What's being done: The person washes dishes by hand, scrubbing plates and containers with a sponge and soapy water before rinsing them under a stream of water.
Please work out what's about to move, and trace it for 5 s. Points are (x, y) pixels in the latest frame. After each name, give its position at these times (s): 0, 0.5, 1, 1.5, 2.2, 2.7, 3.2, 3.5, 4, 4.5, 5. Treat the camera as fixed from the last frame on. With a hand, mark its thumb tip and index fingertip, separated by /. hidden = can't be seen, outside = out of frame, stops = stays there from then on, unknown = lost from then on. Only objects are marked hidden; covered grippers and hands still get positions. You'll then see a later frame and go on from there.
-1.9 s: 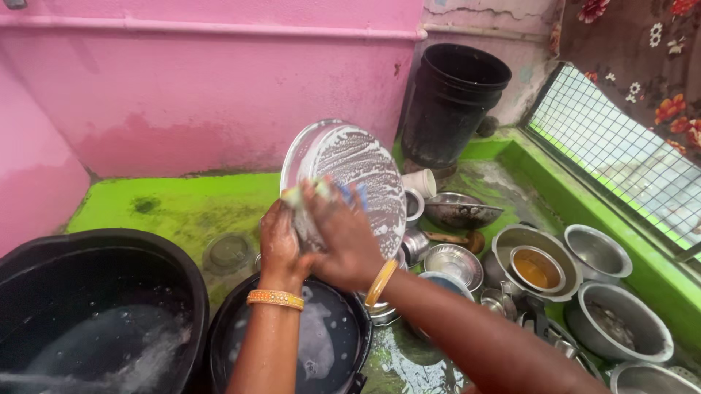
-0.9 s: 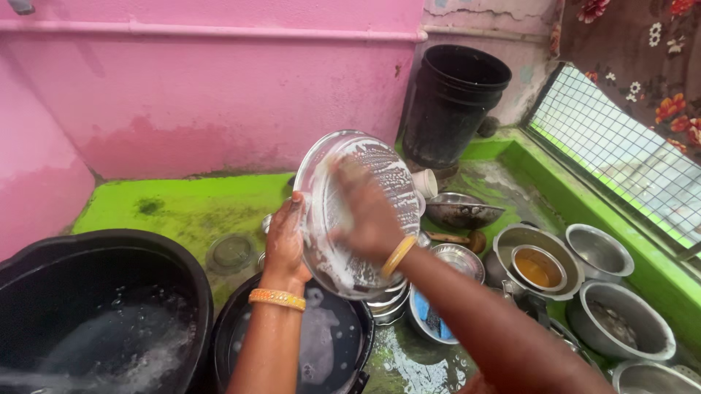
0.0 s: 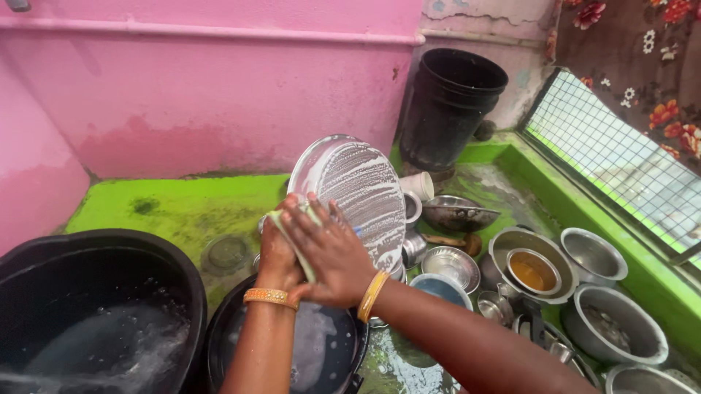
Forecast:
large round steel plate: (347, 212) (356, 211) (345, 209) (332, 185) (320, 189) (318, 189) (305, 192) (351, 219) (359, 223) (363, 226) (355, 225)
green and blue scrubbing sponge: (298, 234) (302, 230) (316, 228) (388, 187) (300, 228) (325, 210) (317, 214) (381, 160) (381, 161) (370, 154) (351, 159)
left hand: (291, 202)/(300, 199) (302, 196)/(317, 188) (290, 194)/(306, 192) (273, 185)/(290, 184) (264, 187)/(280, 198) (263, 192)/(281, 182) (251, 197)/(269, 187) (308, 198)/(323, 203) (319, 205)/(333, 206) (324, 202)/(337, 212) (317, 202)/(330, 203)
right hand: (294, 282)/(304, 201) (299, 268)/(325, 186) (304, 273)/(314, 202) (385, 184)/(398, 166) (298, 238)/(318, 184) (312, 231)/(337, 183) (306, 231)/(327, 185) (365, 169)/(381, 140) (375, 169)/(389, 143) (374, 167)/(378, 148) (360, 170)/(358, 155)

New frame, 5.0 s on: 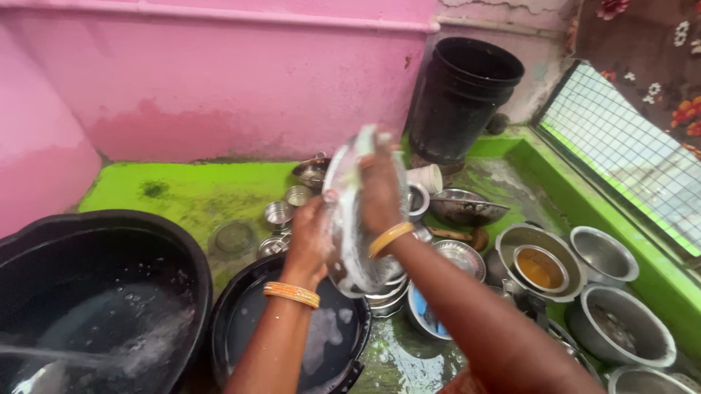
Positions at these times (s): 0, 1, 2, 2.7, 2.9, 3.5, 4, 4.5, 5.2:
large round steel plate: (365, 214) (389, 224) (388, 225) (335, 222) (336, 229) (365, 208) (390, 240) (332, 224) (358, 226)
green and blue scrubbing sponge: (364, 148) (436, 166) (469, 153) (330, 270) (363, 266) (335, 246) (360, 199) (323, 272) (317, 245)
left hand: (328, 190)/(341, 192) (366, 218)/(376, 222) (368, 225)/(355, 233) (275, 216)/(283, 212) (273, 212)/(285, 211) (321, 217)/(318, 206) (329, 218)/(331, 204) (279, 227)/(278, 214) (303, 213)/(307, 203)
right hand: (373, 159)/(371, 145) (440, 157)/(418, 152) (452, 160)/(467, 137) (360, 278)/(310, 272) (386, 271)/(351, 281) (336, 278)/(314, 255) (344, 239)/(348, 195) (327, 280)/(333, 269) (334, 278)/(318, 235)

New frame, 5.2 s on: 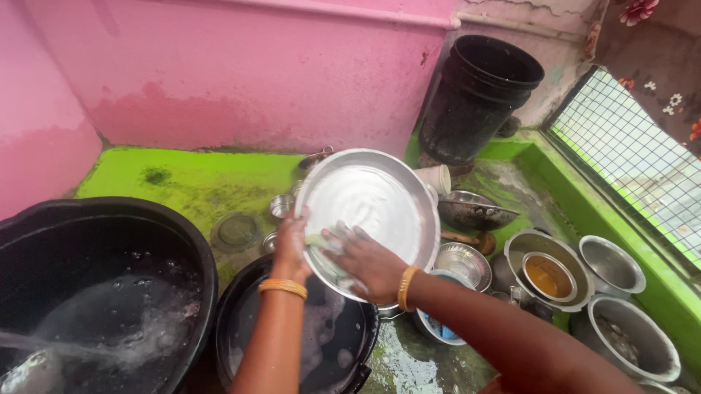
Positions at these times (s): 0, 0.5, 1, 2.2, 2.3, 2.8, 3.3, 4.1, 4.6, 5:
large round steel plate: (367, 225) (390, 232) (382, 237) (391, 215) (362, 225) (292, 317) (311, 306) (363, 254) stops
green and blue scrubbing sponge: (325, 245) (410, 180) (399, 174) (351, 245) (339, 269) (316, 357) (303, 345) (342, 200) (320, 217) (331, 209)
left hand: (310, 210)/(314, 199) (334, 208)/(338, 191) (331, 212)/(332, 192) (338, 225)/(341, 218) (309, 222)/(305, 218) (244, 266)/(247, 263) (249, 284)/(259, 269) (295, 236)/(298, 219) (300, 240)/(303, 216) (300, 241)/(301, 217)
right hand: (342, 280)/(326, 235) (368, 203)/(409, 170) (365, 210)/(395, 161) (364, 283)/(341, 245) (365, 294)/(327, 272) (327, 365)/(280, 345) (339, 364)/(299, 352) (338, 211)/(340, 195) (328, 228)/(313, 203) (324, 233)/(324, 193)

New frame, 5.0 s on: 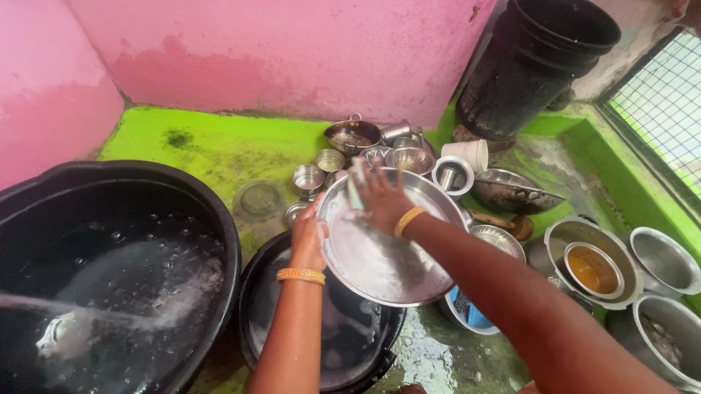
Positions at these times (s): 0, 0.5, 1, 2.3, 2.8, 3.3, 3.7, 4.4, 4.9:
large round steel plate: (392, 236) (383, 202) (366, 206) (399, 204) (376, 210) (416, 213) (414, 210) (420, 217) (417, 221)
green and blue scrubbing sponge: (358, 186) (355, 234) (364, 256) (368, 241) (373, 263) (372, 223) (378, 245) (380, 246) (399, 192)
left hand: (322, 219)/(324, 193) (332, 216)/(342, 211) (313, 203)/(332, 203) (351, 209)/(354, 207) (332, 198)/(343, 194) (372, 205)/(375, 202) (371, 205)/(376, 211) (370, 205)/(377, 205) (361, 202)/(366, 200)
right hand: (350, 213)/(351, 168) (364, 265)/(347, 238) (387, 266)/(361, 250) (389, 266)/(365, 238) (390, 272)/(366, 257) (390, 264)/(368, 227) (388, 264)/(375, 227) (390, 275)/(371, 230) (375, 225)/(390, 175)

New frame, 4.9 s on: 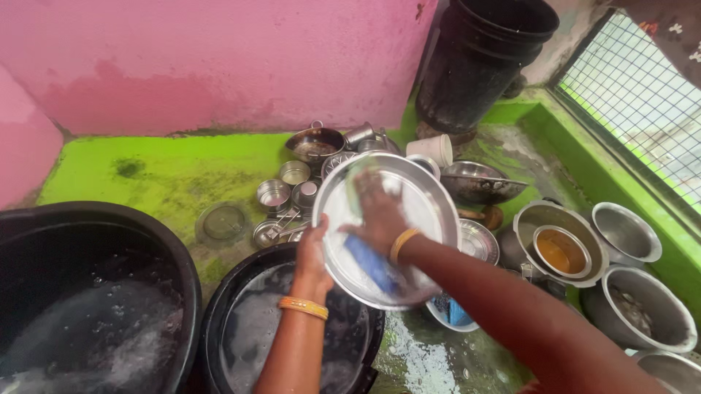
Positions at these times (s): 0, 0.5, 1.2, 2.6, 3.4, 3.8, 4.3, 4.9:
large round steel plate: (386, 230) (344, 218) (354, 224) (296, 328) (290, 323) (289, 327) (288, 326) (303, 302)
green and blue scrubbing sponge: (363, 202) (330, 238) (395, 146) (386, 248) (373, 243) (366, 240) (384, 176) (388, 143)
shiny steel bowl: hidden hidden hidden (379, 248) (379, 248) (366, 228) (352, 203) (347, 168)
small aluminium pot: hidden hidden hidden (390, 232) (390, 232) (391, 214) (388, 255) (388, 255)
green plastic strainer: hidden hidden hidden (352, 230) (352, 230) (359, 216) (355, 223) (348, 232)
left hand: (325, 218)/(331, 214) (297, 216)/(279, 207) (336, 226)/(318, 214) (351, 346)/(342, 343) (345, 331)/(343, 292) (342, 350)/(344, 335) (339, 341)/(341, 320) (303, 267)/(281, 246)
right hand: (342, 240)/(353, 186) (340, 259)/(322, 233) (377, 150)/(385, 154) (389, 254)/(389, 246) (380, 289)/(369, 268) (377, 247)/(375, 241) (382, 187)/(384, 186) (387, 152)/(376, 144)

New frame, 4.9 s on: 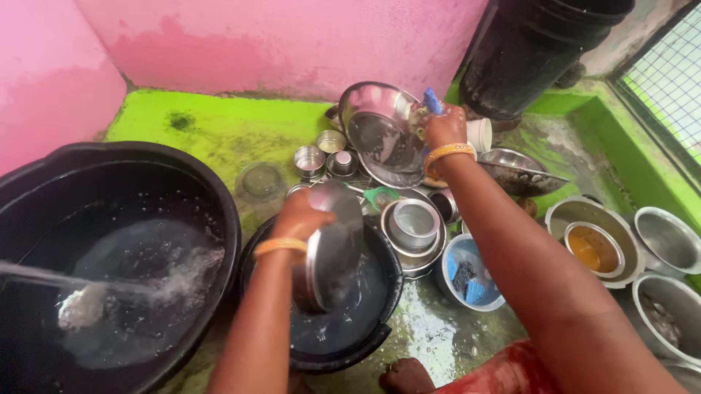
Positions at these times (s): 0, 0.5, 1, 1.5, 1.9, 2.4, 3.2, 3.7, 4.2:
large round steel plate: (331, 247) (254, 175) (134, 244) (168, 254) (132, 199) (193, 191) (126, 186) (181, 211) (181, 211)
green and blue scrubbing sponge: (429, 107) (424, 104) (401, 116) (417, 126) (424, 136) (423, 135) (423, 135) (452, 141) (456, 248)
shiny steel bowl: (386, 129) (378, 126) (362, 139) (379, 147) (386, 153) (385, 158) (380, 158) (407, 165) (402, 177)
left hand: (333, 217)/(315, 196) (254, 161)/(233, 147) (174, 266)/(178, 257) (203, 277)/(199, 264) (163, 268)/(200, 236) (193, 250)/(199, 230) (155, 186)/(108, 172) (389, 165)/(377, 156) (373, 163)/(379, 166)
right hand: (427, 117)/(417, 108) (421, 116)/(412, 106) (400, 127)/(392, 119) (410, 135)/(405, 130) (418, 145)/(414, 142) (422, 146)/(412, 138) (416, 148)/(411, 139) (443, 160)/(435, 150) (451, 254)/(452, 247)

